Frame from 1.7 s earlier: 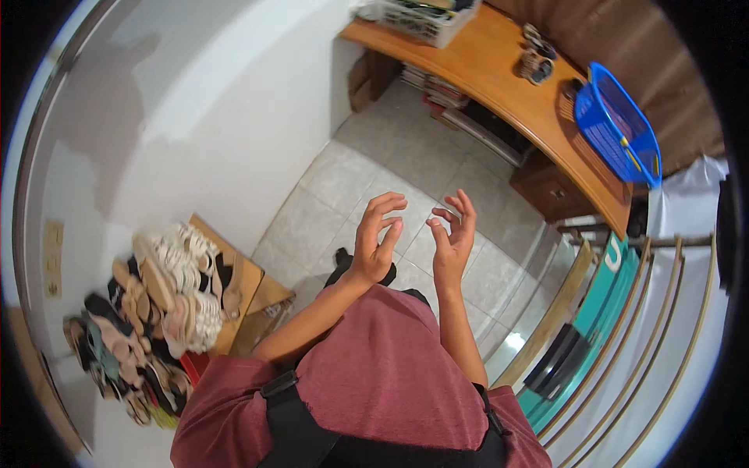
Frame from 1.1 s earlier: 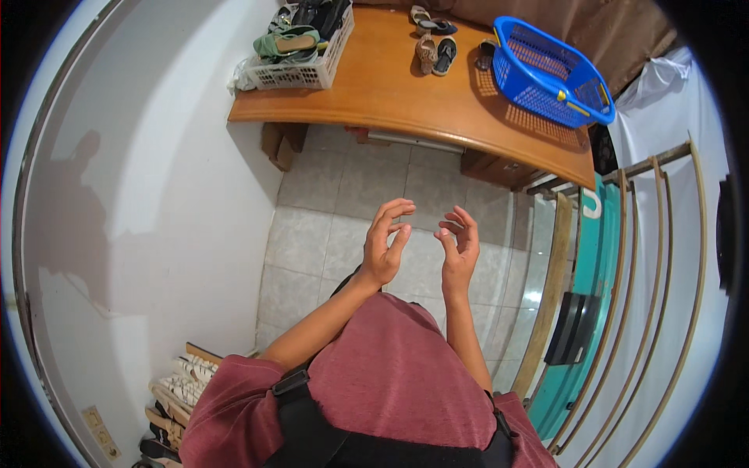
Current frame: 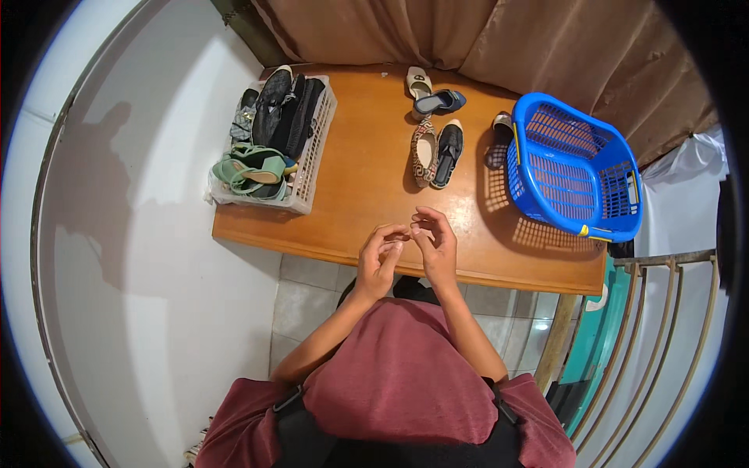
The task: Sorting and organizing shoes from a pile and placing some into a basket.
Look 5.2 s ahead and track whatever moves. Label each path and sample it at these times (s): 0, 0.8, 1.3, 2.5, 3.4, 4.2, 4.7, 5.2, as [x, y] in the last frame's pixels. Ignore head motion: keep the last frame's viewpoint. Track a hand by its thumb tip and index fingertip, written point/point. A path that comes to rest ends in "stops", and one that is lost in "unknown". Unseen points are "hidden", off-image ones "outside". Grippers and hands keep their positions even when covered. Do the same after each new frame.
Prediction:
pair of black espadrilles with cream toes: [272, 105] [272, 105] [272, 105] [281, 106] [247, 87] [303, 154] [305, 185] [290, 228]
left hand: [399, 244]/[402, 229] [332, 206]/[333, 193] [276, 206]/[276, 195] [278, 133]/[275, 124] [251, 117]/[256, 102] [266, 123]/[283, 124] [267, 190]/[268, 182] [268, 266]/[268, 255]
right hand: [416, 230]/[421, 210] [351, 190]/[353, 177] [294, 194]/[291, 182] [273, 152]/[279, 125] [255, 130]/[276, 105] [338, 193]/[348, 158] [381, 180]/[364, 171] [310, 230]/[313, 218]

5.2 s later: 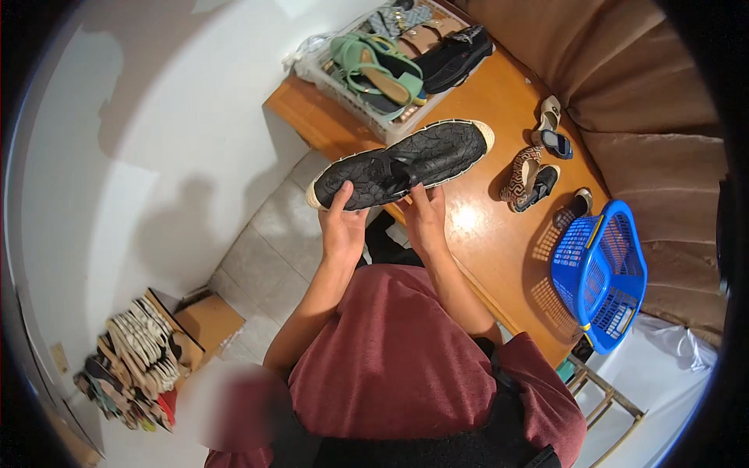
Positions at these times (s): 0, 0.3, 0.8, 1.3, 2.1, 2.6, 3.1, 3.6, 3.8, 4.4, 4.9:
pair of black espadrilles with cream toes: [400, 165] [384, 228] [346, 303] [304, 377] [261, 455] [227, 448] [187, 437] [154, 430] [144, 422] [136, 412] [137, 411]
left hand: [341, 184]/[341, 169] [295, 250]/[322, 233] [344, 314]/[336, 290] [316, 381]/[302, 364] [257, 450]/[254, 438] [222, 449]/[223, 433] [186, 437]/[187, 425] [155, 429]/[156, 416] [145, 423]/[146, 411] [138, 416]/[141, 407] [140, 415]/[140, 407]
right hand: [414, 179]/[414, 165] [410, 224]/[402, 207] [369, 281]/[353, 267] [313, 355]/[306, 350] [258, 443]/[260, 436] [224, 440]/[229, 430] [182, 429]/[187, 419] [162, 420]/[149, 407] [149, 408]/[142, 401] [140, 397]/[134, 390] [140, 396]/[135, 389]

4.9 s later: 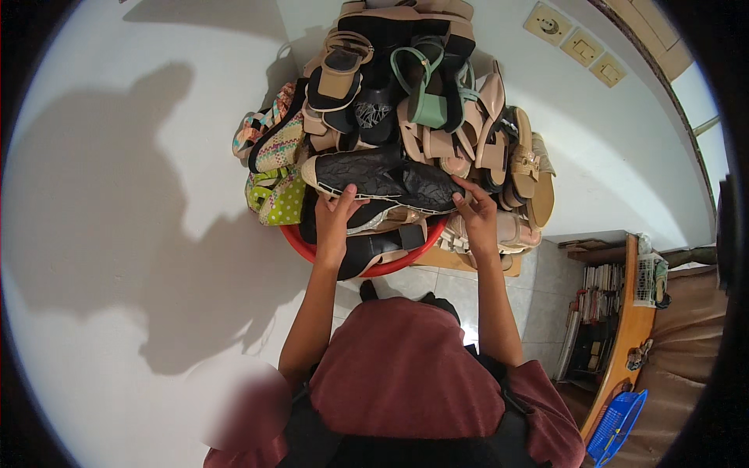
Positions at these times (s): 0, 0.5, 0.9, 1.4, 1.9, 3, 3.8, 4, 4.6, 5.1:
pair of black espadrilles with cream toes: [387, 180] [412, 209] [540, 191] [525, 144] [518, 147] [514, 144] [528, 152] [526, 145] [521, 146] [529, 155]
left hand: [351, 184]/[347, 175] [350, 186]/[361, 175] [504, 180]/[498, 164] [520, 202]/[518, 149] [513, 211]/[513, 156] [504, 212]/[506, 153] [511, 233]/[508, 196] [511, 228]/[509, 191] [498, 210]/[497, 176] [503, 226]/[502, 192]
right hand: [451, 195]/[451, 179] [475, 249]/[460, 199] [541, 212]/[548, 182] [528, 143]/[529, 131] [522, 149]/[524, 139] [508, 154]/[524, 128] [518, 183]/[540, 158] [502, 187]/[532, 156] [500, 186]/[527, 151] [505, 198]/[538, 166]

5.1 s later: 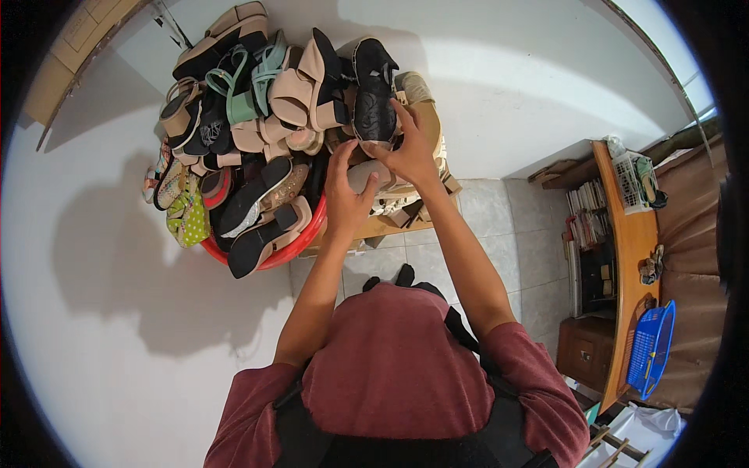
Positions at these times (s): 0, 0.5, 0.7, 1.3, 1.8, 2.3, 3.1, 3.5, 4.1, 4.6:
pair of black espadrilles with cream toes: [374, 94] [377, 78] stops
left hand: [374, 174]/[354, 142] [394, 222]/[390, 195] [416, 240]/[417, 213] [530, 294]/[539, 285] [569, 326]/[575, 321] [603, 298]/[606, 296] [630, 264]/[631, 264] [642, 256]/[643, 255] [646, 241]/[645, 240] [647, 218]/[647, 216]
right hand: [368, 146]/[396, 100] [416, 207]/[443, 172] [450, 247]/[475, 222] [539, 316]/[552, 308] [570, 347]/[579, 341] [600, 316]/[606, 313] [629, 278]/[632, 275] [645, 271]/[647, 270] [650, 253]/[651, 250] [653, 226]/[653, 223]

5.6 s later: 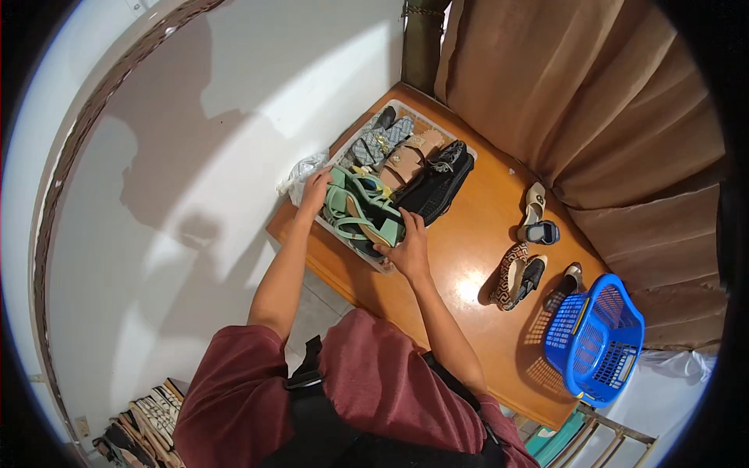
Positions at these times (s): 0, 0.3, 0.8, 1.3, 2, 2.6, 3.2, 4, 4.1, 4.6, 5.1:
pair of green strappy block-heel sandals: [362, 211] [365, 208] [373, 213] [371, 269] [350, 387] outside outside outside outside outside outside
left hand: [332, 173]/[336, 168] [332, 170]/[334, 163] [328, 182]/[336, 164] [307, 249]/[311, 222] [323, 412]/[274, 385] outside outside outside outside outside outside
right hand: [379, 248]/[402, 209] [381, 252]/[403, 217] [396, 257]/[416, 218] [411, 302]/[424, 259] [407, 391]/[394, 343] [308, 462]/[258, 452] outside outside outside outside outside/[147, 465]

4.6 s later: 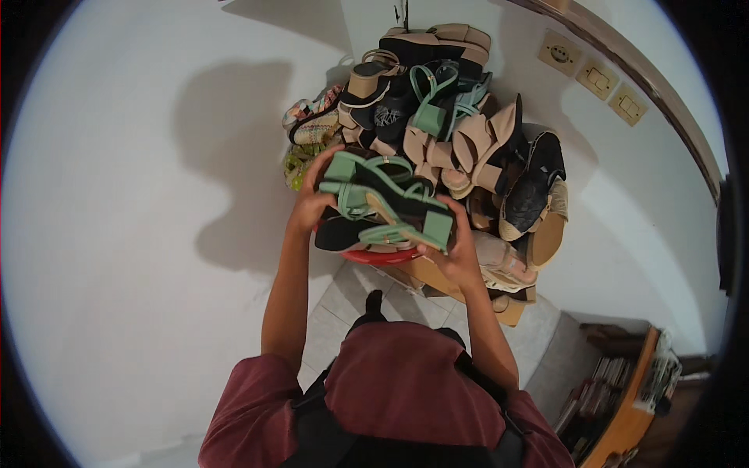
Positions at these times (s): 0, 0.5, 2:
pair of green strappy block-heel sandals: [386, 201] [382, 178] [381, 174]
left hand: [335, 206]/[343, 149] [344, 171]/[352, 133] [333, 179]/[328, 144]
right hand: [418, 249]/[440, 201] [409, 213]/[428, 170] [412, 232]/[435, 198]

